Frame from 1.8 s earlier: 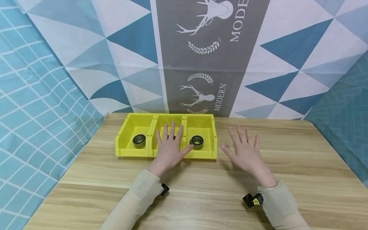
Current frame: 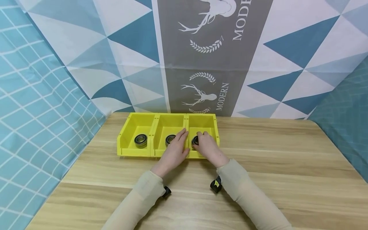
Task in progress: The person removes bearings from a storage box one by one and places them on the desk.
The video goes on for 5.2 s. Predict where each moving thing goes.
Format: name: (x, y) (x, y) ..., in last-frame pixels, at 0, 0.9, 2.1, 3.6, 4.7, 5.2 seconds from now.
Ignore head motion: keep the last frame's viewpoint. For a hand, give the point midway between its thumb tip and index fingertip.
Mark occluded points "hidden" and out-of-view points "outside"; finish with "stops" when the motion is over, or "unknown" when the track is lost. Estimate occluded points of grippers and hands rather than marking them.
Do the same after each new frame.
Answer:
black and silver ring bearing: (198, 141) (198, 140) (201, 145) (208, 153) (217, 168) (219, 173)
right hand: (192, 140) (192, 140) (194, 146) (200, 154) (210, 170) (213, 176)

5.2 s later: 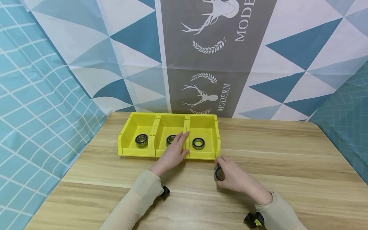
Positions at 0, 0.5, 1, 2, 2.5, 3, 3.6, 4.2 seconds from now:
right hand: (214, 177) (216, 179) (217, 180) (216, 179) (214, 178) (203, 153) (192, 141) (192, 143)

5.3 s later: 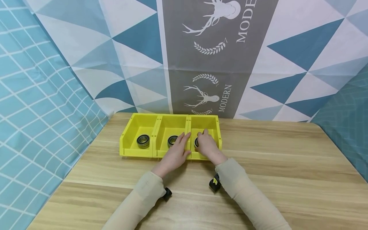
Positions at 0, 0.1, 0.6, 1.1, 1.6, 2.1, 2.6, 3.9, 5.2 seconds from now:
black and silver ring bearing: (200, 142) (199, 142) (200, 141) (199, 141) (200, 141) (200, 141) (201, 144) (201, 153) (203, 161)
right hand: (194, 143) (194, 143) (194, 142) (194, 142) (194, 142) (193, 142) (193, 145) (193, 155) (195, 162)

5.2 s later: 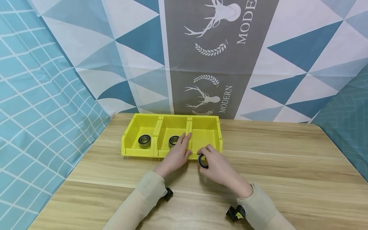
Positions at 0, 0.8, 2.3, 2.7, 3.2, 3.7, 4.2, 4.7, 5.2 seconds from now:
black and silver ring bearing: (204, 161) (205, 167) (203, 178) (202, 180) (202, 183) stops
right hand: (196, 162) (197, 169) (196, 181) (196, 184) (196, 187) stops

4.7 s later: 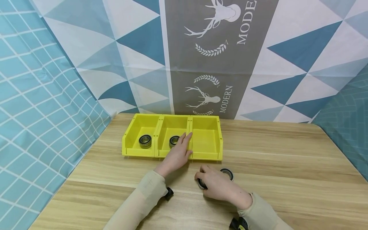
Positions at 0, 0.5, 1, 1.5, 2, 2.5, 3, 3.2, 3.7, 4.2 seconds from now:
left hand: (189, 142) (189, 142) (189, 142) (189, 142) (184, 141) (177, 139) (177, 142) stops
right hand: (197, 187) (198, 187) (197, 168) (196, 153) (192, 155) stops

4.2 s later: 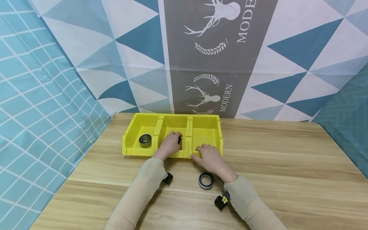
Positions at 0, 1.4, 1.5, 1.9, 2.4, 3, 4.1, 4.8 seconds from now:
black and silver ring bearing: (179, 140) (176, 139) (176, 139) (176, 139) (176, 141) (175, 146) (179, 158) (182, 166)
left hand: (178, 142) (177, 141) (177, 140) (177, 141) (177, 144) (177, 150) (182, 162) (184, 171)

